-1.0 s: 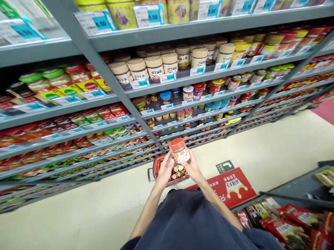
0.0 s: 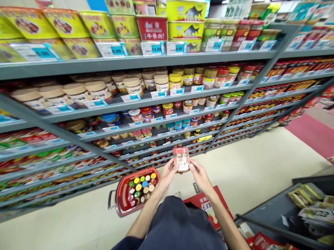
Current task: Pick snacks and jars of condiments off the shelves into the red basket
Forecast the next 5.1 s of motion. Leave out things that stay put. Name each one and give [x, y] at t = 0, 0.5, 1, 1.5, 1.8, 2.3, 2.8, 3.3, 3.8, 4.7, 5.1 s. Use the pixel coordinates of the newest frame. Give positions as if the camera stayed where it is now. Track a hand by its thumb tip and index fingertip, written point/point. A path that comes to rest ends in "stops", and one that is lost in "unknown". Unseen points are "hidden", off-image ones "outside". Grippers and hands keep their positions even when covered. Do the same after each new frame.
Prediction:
red-lidded sauce jar with red and white label: [181, 159] [204, 143] [221, 144] [217, 148] [212, 154] [230, 147] [239, 149] [224, 154] [210, 163] [207, 168] [213, 161]
left hand: [179, 161]/[182, 156] [213, 145]/[209, 140] [242, 143]/[230, 140] [232, 146]/[222, 143] [225, 154]/[216, 151] [256, 149]/[241, 145] [268, 149]/[250, 146] [248, 158]/[231, 152] [227, 174]/[213, 164] [221, 177]/[210, 169] [228, 170]/[220, 163]
right hand: [189, 164]/[185, 157] [219, 146]/[212, 142] [246, 143]/[235, 141] [233, 146]/[224, 145] [229, 152]/[220, 152] [259, 148]/[246, 145] [267, 148]/[255, 146] [246, 156]/[234, 154] [225, 169]/[216, 165] [224, 174]/[214, 170] [235, 168]/[224, 164]

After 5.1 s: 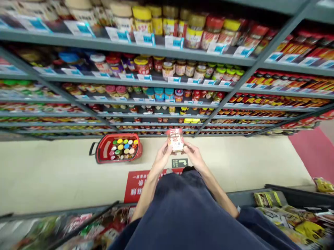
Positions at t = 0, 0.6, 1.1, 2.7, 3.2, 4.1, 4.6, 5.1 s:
red-lidded sauce jar with red and white label: [175, 140] [172, 143] [169, 143] [167, 147] [160, 150] [163, 147] [159, 148] [161, 149]
left hand: [173, 147]/[175, 141] [170, 149]/[171, 141] [166, 147]/[167, 138] [166, 154]/[168, 143] [161, 155]/[164, 146] [163, 152]/[165, 145] [158, 153]/[159, 145] [162, 154]/[162, 147]
right hand: [183, 149]/[180, 143] [180, 148]/[176, 144] [177, 147]/[174, 142] unknown

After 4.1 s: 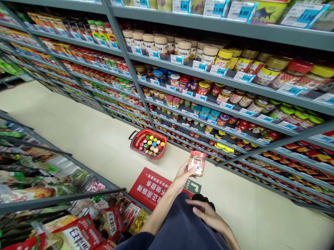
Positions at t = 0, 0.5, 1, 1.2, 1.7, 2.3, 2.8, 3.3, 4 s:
red-lidded sauce jar with red and white label: [197, 163] [192, 162] [194, 164] [202, 173] [200, 183] [200, 184] [212, 191] [240, 214] [273, 226]
left hand: [197, 168]/[198, 161] [192, 166]/[192, 159] [195, 169]/[195, 162] [203, 180]/[203, 169] [182, 176]/[183, 163] [156, 168]/[169, 166] [156, 168]/[170, 164] [176, 185]/[189, 178] [203, 195]/[216, 186]
right hand: [194, 209]/[187, 202] [185, 219]/[179, 217] [200, 186]/[195, 180] [207, 181]/[201, 174] [200, 190]/[197, 181] [199, 192]/[196, 183] [213, 199]/[207, 189] [246, 226]/[234, 210] [282, 237]/[264, 219]

